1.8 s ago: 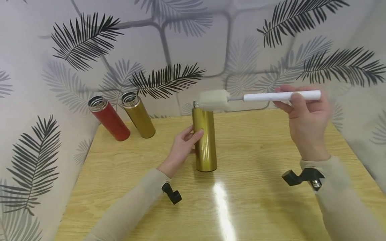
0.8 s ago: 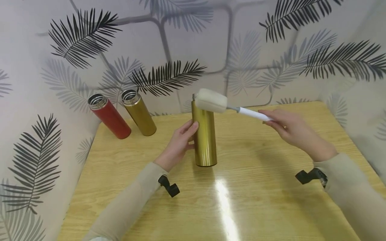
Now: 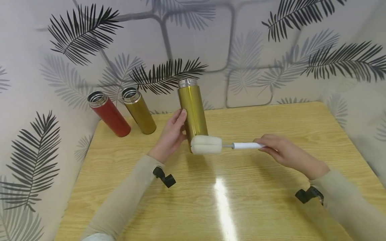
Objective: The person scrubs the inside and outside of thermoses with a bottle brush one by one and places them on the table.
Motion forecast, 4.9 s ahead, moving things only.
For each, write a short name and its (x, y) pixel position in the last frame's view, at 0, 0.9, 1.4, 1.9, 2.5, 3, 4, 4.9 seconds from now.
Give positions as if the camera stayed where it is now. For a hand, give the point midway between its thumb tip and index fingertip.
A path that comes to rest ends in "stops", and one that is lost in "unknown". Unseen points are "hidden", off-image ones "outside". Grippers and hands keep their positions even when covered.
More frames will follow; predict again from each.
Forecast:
left hand: (189, 111) (200, 121) (199, 119) (191, 114) (194, 116) (198, 122) (189, 114) (199, 122)
right hand: (252, 144) (258, 121) (254, 127) (250, 142) (254, 128) (257, 115) (250, 142) (255, 125)

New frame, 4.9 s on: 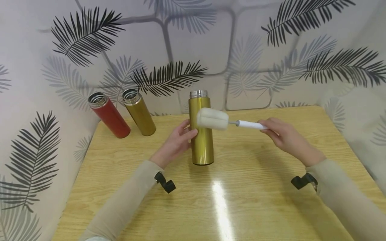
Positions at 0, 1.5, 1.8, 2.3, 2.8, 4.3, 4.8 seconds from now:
left hand: (199, 124) (189, 119) (193, 123) (199, 127) (196, 122) (199, 127) (197, 126)
right hand: (254, 127) (251, 142) (254, 134) (258, 123) (252, 133) (259, 124) (253, 132)

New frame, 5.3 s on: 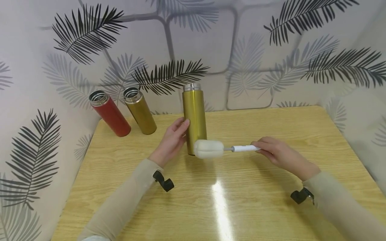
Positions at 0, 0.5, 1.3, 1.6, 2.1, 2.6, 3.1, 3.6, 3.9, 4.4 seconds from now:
left hand: (192, 120) (193, 122) (200, 127) (197, 123) (193, 119) (199, 123) (202, 125) (199, 122) (195, 119) (185, 116)
right hand: (250, 145) (252, 136) (257, 123) (252, 133) (251, 141) (259, 128) (263, 120) (253, 135) (252, 144) (258, 147)

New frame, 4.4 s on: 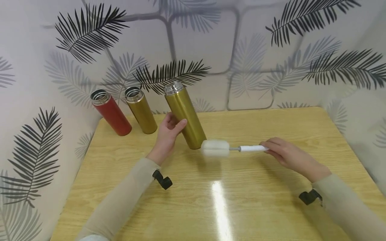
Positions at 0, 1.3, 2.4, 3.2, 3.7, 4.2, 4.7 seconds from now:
left hand: (186, 116) (193, 118) (177, 111) (172, 112) (180, 135) (180, 146) unknown
right hand: (259, 147) (249, 139) (267, 145) (272, 148) (291, 145) (316, 148) unknown

